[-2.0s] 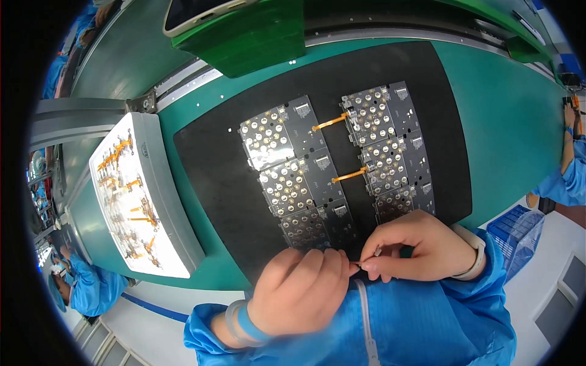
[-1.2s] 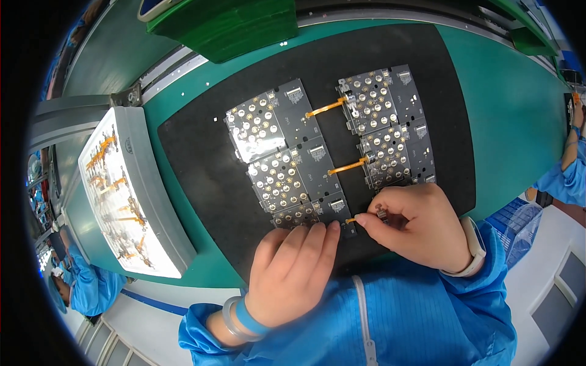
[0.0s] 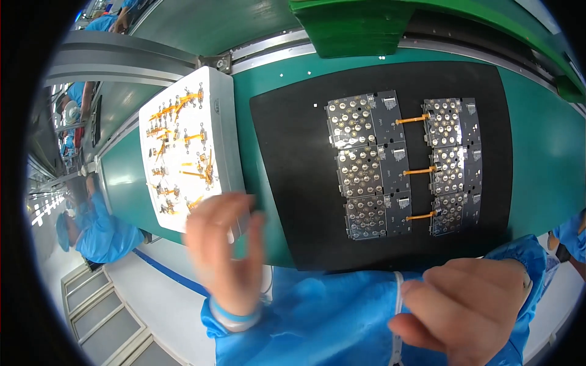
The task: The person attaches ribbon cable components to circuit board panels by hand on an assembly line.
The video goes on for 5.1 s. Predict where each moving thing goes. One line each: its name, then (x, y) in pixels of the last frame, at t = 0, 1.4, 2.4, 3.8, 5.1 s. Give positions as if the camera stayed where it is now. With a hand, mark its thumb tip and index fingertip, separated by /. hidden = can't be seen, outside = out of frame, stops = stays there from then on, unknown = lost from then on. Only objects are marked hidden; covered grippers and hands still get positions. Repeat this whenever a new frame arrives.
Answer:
orange ribbon cable: hidden (522, 136) (479, 123) (484, 124) (484, 124)
left hand: (248, 229)/(241, 212) (488, 163)/(489, 144) (428, 161)/(447, 131) (445, 200)/(460, 179) (398, 215)/(423, 185)
right hand: outside (497, 171)/(474, 166) (469, 130)/(476, 135) (483, 190)/(484, 191) (503, 149)/(497, 146)

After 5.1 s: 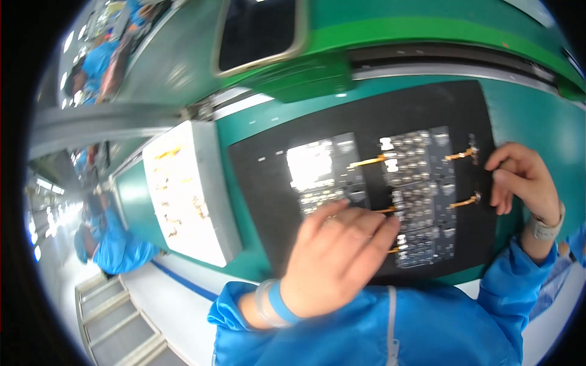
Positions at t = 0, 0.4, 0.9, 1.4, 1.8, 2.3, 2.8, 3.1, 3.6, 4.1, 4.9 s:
black foam mat: (371, 183) (371, 183) (371, 183) (371, 183) (371, 183) (371, 183) (371, 183) (371, 183) (371, 183) (377, 180) (551, 182)
circuit board panel: (330, 190) (330, 190) (330, 190) (330, 190) (330, 190) (330, 190) (330, 190) (330, 190) (330, 190) (328, 192) (560, 175)
circuit board panel: (423, 199) (423, 199) (423, 199) (423, 199) (423, 199) (423, 199) (423, 199) (423, 199) (423, 199) (407, 199) (560, 219)
orange ribbon cable: (369, 162) (369, 162) (369, 162) (369, 162) (369, 162) (369, 162) (369, 162) (369, 162) (369, 162) (358, 155) hidden
orange ribbon cable: (385, 210) (385, 210) (385, 210) (385, 210) (385, 210) (385, 210) (385, 210) (385, 210) (385, 210) (369, 207) hidden
orange ribbon cable: (394, 251) (394, 251) (394, 251) (394, 251) (394, 251) (394, 251) (394, 251) (394, 251) (394, 251) (375, 251) hidden
orange ribbon cable: hidden hidden (211, 262) (427, 283) (433, 279) (452, 246) (452, 246) (451, 247) (453, 244) (447, 245) hidden
left hand: (369, 245)/(389, 221) (183, 208)/(181, 211) (239, 249)/(229, 248) (405, 307)/(418, 296) (409, 278)/(413, 270) (403, 274)/(426, 252) (405, 269)/(429, 245) (406, 272)/(432, 247) (410, 272)/(435, 243) (328, 236)/(349, 212) (161, 239)/(168, 241)
right hand: (494, 176)/(489, 171) (507, 164)/(502, 167) (459, 250)/(441, 230) (416, 299)/(408, 292) (431, 287)/(430, 281) (452, 247)/(460, 250) (451, 245)/(459, 250) (451, 248)/(457, 251) (453, 247)/(461, 249) (482, 194)/(490, 205) (563, 244)/(560, 232)

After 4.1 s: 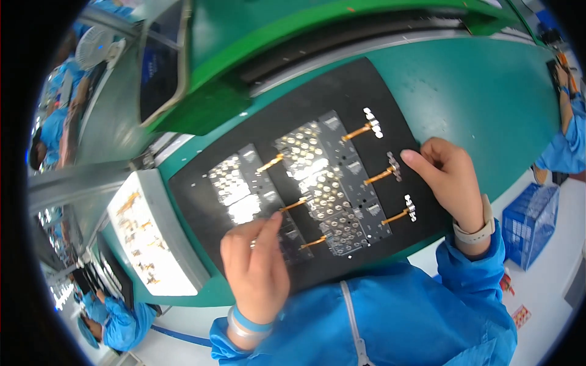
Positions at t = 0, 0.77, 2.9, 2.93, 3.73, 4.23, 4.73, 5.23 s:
black foam mat: (311, 183) (498, 121) hidden hidden hidden (539, 115) stops
circuit board panel: (254, 203) (503, 110) hidden hidden hidden hidden (544, 121) (544, 121)
circuit board panel: (331, 188) (521, 149) hidden hidden hidden hidden hidden hidden
black foam mat: hidden (116, 268) (144, 267) (146, 271) (146, 282) (163, 276) (290, 281) (327, 188)
circuit board panel: hidden (113, 268) (146, 274) (150, 279) (124, 265) (140, 262) (262, 319) (302, 219)
circuit board panel: hidden (114, 283) (120, 265) (123, 266) (143, 295) (165, 331) (365, 326) (408, 165)
left hand: (271, 244)/(277, 215) (148, 301)/(156, 302) (175, 311)/(163, 314) (179, 316)/(168, 321) (163, 325)/(157, 313) (182, 361)/(173, 353) (194, 286)/(220, 267) (121, 221)/(115, 214)
right hand: (411, 156)/(426, 164) (535, 169)/(527, 161) (467, 107)/(461, 87) (467, 106)/(461, 87) (458, 110)/(451, 92) (329, 191)/(309, 182) (473, 228)/(446, 179) (450, 157)/(446, 125)

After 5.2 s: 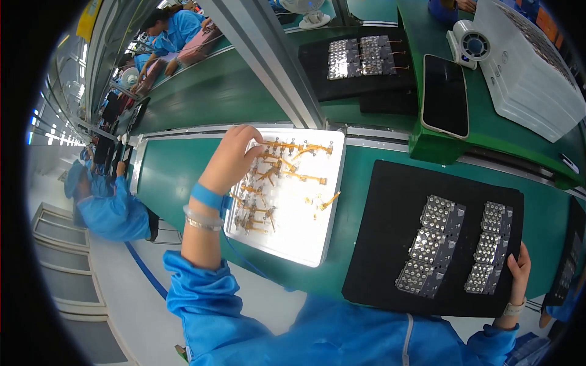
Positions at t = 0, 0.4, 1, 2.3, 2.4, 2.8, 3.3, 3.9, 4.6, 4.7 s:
circuit board panel: (433, 247) (429, 233) stops
circuit board panel: (490, 249) (486, 237) stops
orange ribbon cable: hidden hidden hidden (460, 240) (459, 237) (463, 222) stops
orange ribbon cable: hidden hidden hidden hidden hidden hidden hidden (466, 243) (450, 254) (451, 253)
left hand: (256, 148)/(257, 138) (268, 153)/(266, 143) (279, 141)/(276, 135) (440, 257)/(452, 239) (437, 255)/(450, 238) (418, 232)/(429, 217) (426, 241)/(441, 219) (424, 242)/(441, 222) (412, 268)/(427, 254) (399, 252)/(415, 236)
right hand: (509, 257)/(514, 238) (511, 249)/(515, 229) (510, 247)/(514, 228) (458, 248)/(455, 257) (458, 243)/(455, 249) (463, 227)/(469, 232) (462, 225)/(470, 233) (467, 250)/(468, 254) (450, 263)/(455, 265) (451, 258)/(459, 263)

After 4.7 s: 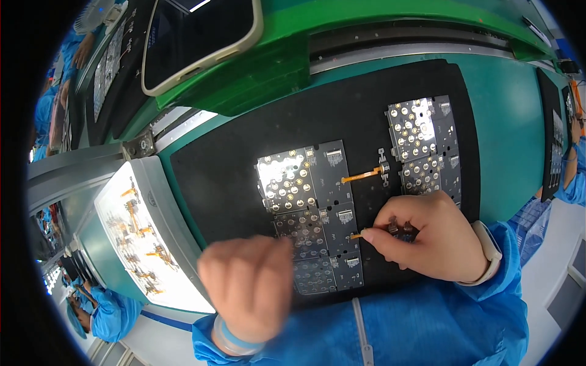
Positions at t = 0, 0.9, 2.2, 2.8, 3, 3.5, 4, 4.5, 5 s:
orange ribbon cable: (364, 235) (374, 220) stops
orange ribbon cable: hidden (407, 219) (376, 270) (375, 265) (375, 265) (375, 265) hidden hidden hidden
orange ribbon cable: hidden hidden hidden (420, 277) (439, 268) (478, 184) (476, 160) (470, 161) (466, 161)
left hand: (281, 264)/(288, 242) (323, 267)/(340, 237) (334, 300)/(351, 277) (340, 287)/(350, 273) (395, 291)/(412, 274) (407, 185)/(431, 172) (426, 186)/(446, 159) (423, 191)/(441, 163) (422, 181)/(438, 161)
right hand: (369, 242)/(387, 238) (410, 229)/(419, 220) (374, 276)/(385, 272) (426, 266)/(418, 242) (430, 275)/(429, 253) (477, 179)/(479, 171) (463, 171)/(467, 165) (462, 170)/(464, 166) (455, 172)/(460, 163)

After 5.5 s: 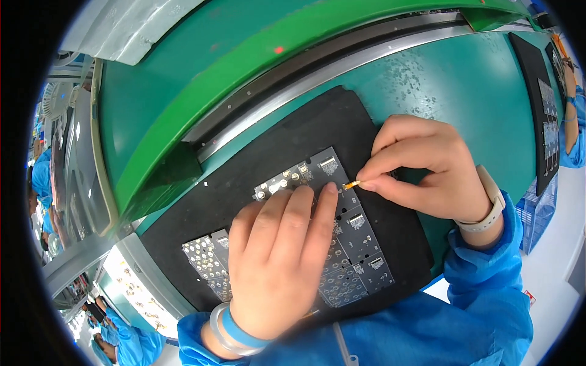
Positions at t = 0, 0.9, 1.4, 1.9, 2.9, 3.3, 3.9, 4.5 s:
orange ribbon cable: hidden hidden hidden (298, 320) (287, 324) (285, 325) (274, 335) (274, 335)
left hand: (316, 238)/(324, 190) (315, 235)/(330, 185) (300, 254)/(337, 206) (292, 324)/(280, 311) (295, 319)/(292, 306) (292, 320)/(293, 306) (275, 338)/(280, 324) (171, 324)/(162, 317)
right hand: (372, 185)/(367, 177) (373, 177)/(374, 178) (399, 153)/(390, 125) (323, 314)/(313, 308) (323, 310)/(314, 310) (325, 310)/(314, 309) (332, 302)/(322, 304) (343, 296)/(331, 295)

